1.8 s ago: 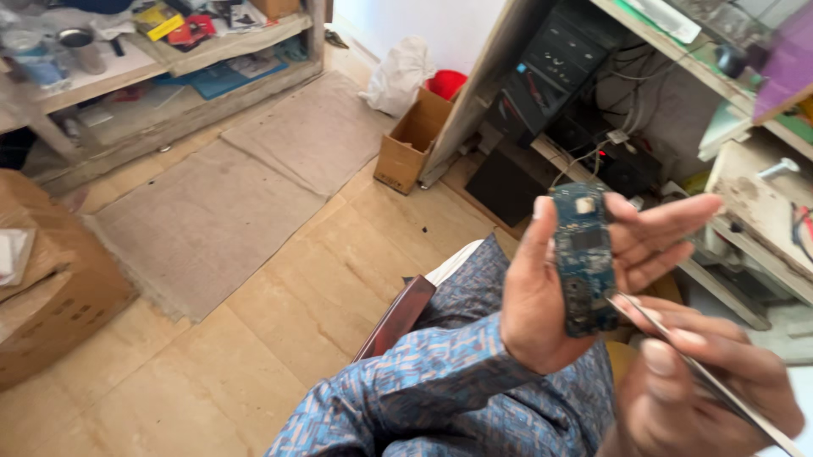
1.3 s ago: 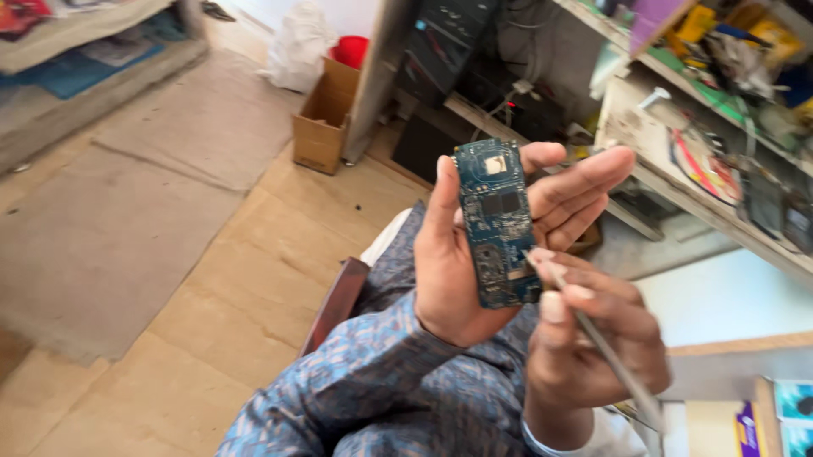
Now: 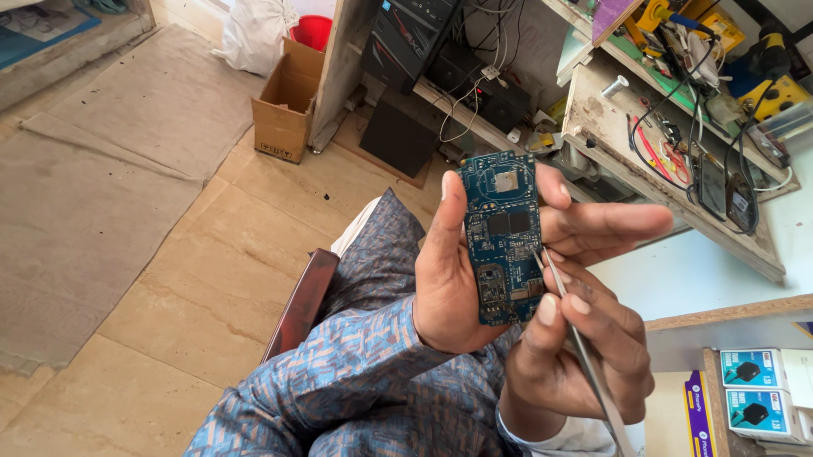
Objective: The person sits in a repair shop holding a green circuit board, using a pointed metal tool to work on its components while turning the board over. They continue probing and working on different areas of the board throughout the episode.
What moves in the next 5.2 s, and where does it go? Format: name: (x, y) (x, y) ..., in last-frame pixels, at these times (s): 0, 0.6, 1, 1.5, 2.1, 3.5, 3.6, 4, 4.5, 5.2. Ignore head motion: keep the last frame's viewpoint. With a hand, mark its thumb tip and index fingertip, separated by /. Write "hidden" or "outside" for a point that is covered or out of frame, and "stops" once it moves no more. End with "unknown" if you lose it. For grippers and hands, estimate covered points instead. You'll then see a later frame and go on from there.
blue-green circuit board: (504, 237) (496, 244) (498, 256) (497, 259) (495, 262) (496, 261) (496, 263) (499, 262) stops
metal tweezers: (583, 352) (566, 348) (567, 357) stops
left hand: (444, 168)/(559, 194) (429, 195)/(544, 209) (426, 211)/(548, 235) (426, 223)/(546, 245) (425, 224)/(545, 242) (427, 227)/(542, 239) (426, 230)/(540, 242) (430, 226)/(547, 248) (429, 213)/(545, 238) (428, 215)/(577, 224)
right hand: (563, 297)/(584, 293) (545, 295)/(563, 290) (552, 306)/(572, 309) (552, 309)/(573, 315) (552, 308)/(575, 314) (551, 304)/(573, 310) stops

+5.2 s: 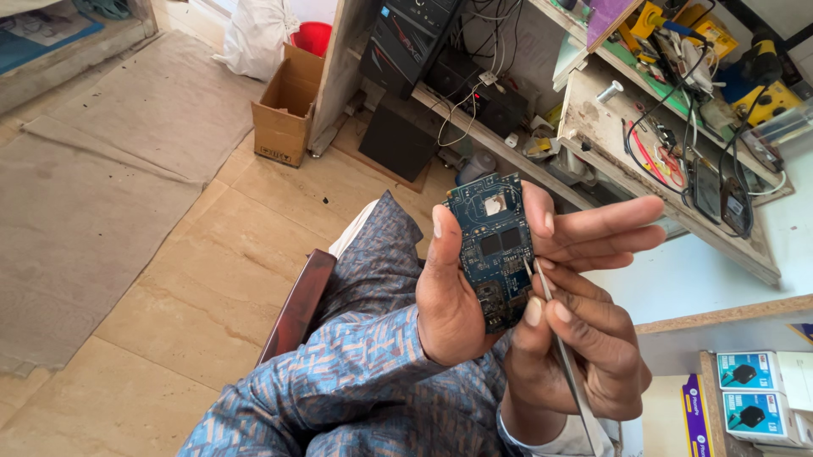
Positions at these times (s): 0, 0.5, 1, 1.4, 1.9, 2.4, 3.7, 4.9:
blue-green circuit board: (494, 253) (498, 251) (497, 253) (497, 252) (495, 253) (496, 249) (513, 241) (514, 242)
left hand: (425, 214)/(571, 221) (424, 198)/(560, 223) (426, 207)/(548, 242) (431, 212)/(559, 241) (429, 215)/(557, 238) (426, 200)/(542, 246) (465, 164)/(567, 203) (467, 181)/(571, 214)
right hand: (541, 300)/(564, 305) (543, 295)/(561, 301) (542, 297)/(562, 303) (544, 296)/(563, 299) (540, 294)/(560, 300) (543, 295)/(562, 298) (563, 301)/(583, 301) (555, 297)/(572, 300)

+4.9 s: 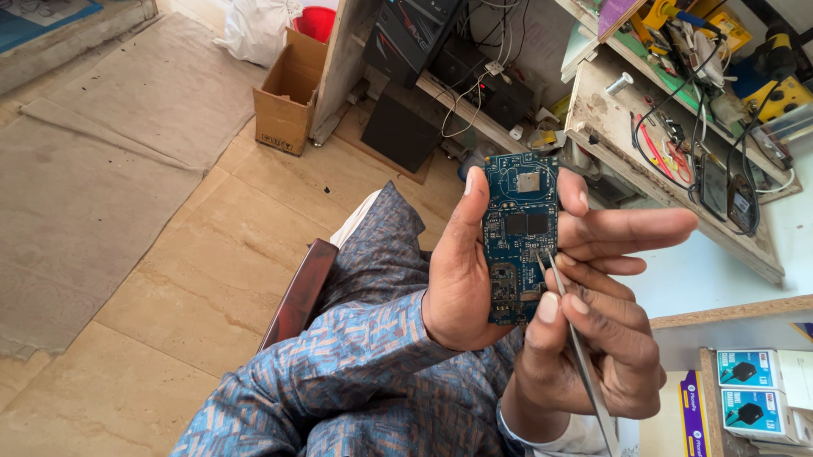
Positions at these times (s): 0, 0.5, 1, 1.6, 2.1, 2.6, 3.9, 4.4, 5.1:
blue-green circuit board: (520, 237) (520, 237) (527, 228) (535, 224) (555, 210) (556, 204) (530, 232) stops
metal tweezers: (581, 352) (580, 350) (590, 338) (596, 326) (606, 290) (607, 272) (600, 338) (602, 343) (596, 340)
left hand: (473, 174)/(579, 210) (462, 167)/(575, 212) (476, 157)/(573, 199) (489, 154)/(577, 195) (510, 187)/(571, 192) (515, 186)/(570, 192) (480, 161)/(576, 201) (546, 213)/(605, 208) (519, 195)/(584, 210)
right hand: (560, 294)/(577, 298) (557, 290)/(574, 294) (562, 276)/(580, 279) (574, 272)/(586, 275) (571, 243)/(592, 215) (585, 238)/(598, 170) (576, 279)/(589, 289) (576, 281)/(596, 287) (568, 282)/(590, 285)

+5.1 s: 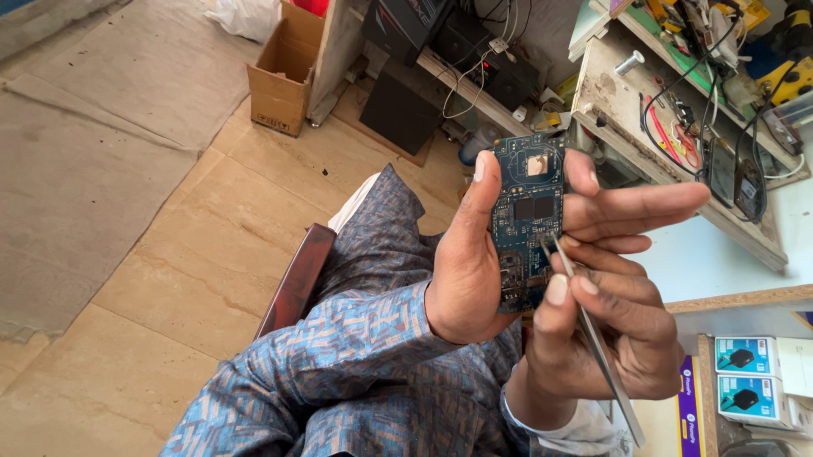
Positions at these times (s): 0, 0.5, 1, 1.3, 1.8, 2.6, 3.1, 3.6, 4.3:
left hand: (520, 190)/(588, 206) (552, 257)/(585, 201) (553, 247)/(596, 207) (552, 255)/(588, 206) (533, 241)/(578, 213) (558, 260)/(589, 214) (520, 224)/(588, 194) (471, 175)/(572, 213) (482, 172)/(587, 208)

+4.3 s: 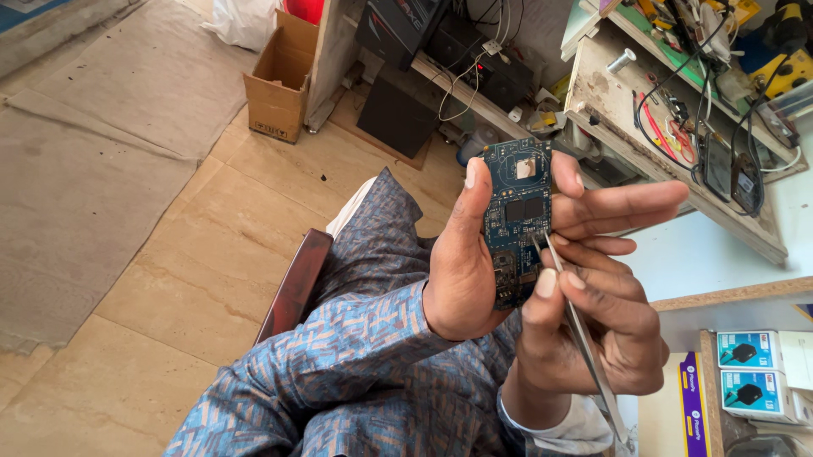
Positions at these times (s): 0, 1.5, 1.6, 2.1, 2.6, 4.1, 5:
left hand: (475, 168)/(580, 199) (467, 163)/(581, 191) (465, 160)/(578, 198) (482, 143)/(592, 184) (479, 136)/(588, 178) (474, 146)/(582, 191) (472, 143)/(582, 174)

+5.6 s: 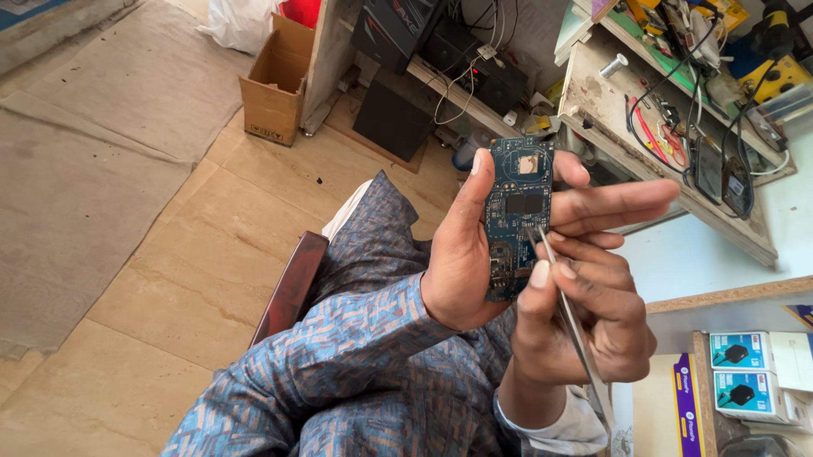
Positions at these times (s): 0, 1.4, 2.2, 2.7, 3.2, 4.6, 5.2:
left hand: (470, 146)/(577, 180) (475, 157)/(580, 193) (495, 177)/(598, 184) (488, 173)/(594, 182) (483, 161)/(589, 193) (480, 157)/(581, 194) (472, 153)/(574, 193)
right hand: (547, 270)/(570, 268) (553, 269)/(574, 273) (554, 263)/(576, 269) (554, 264)/(578, 271) (556, 267)/(579, 271) (564, 262)/(582, 269) (562, 262)/(580, 266)

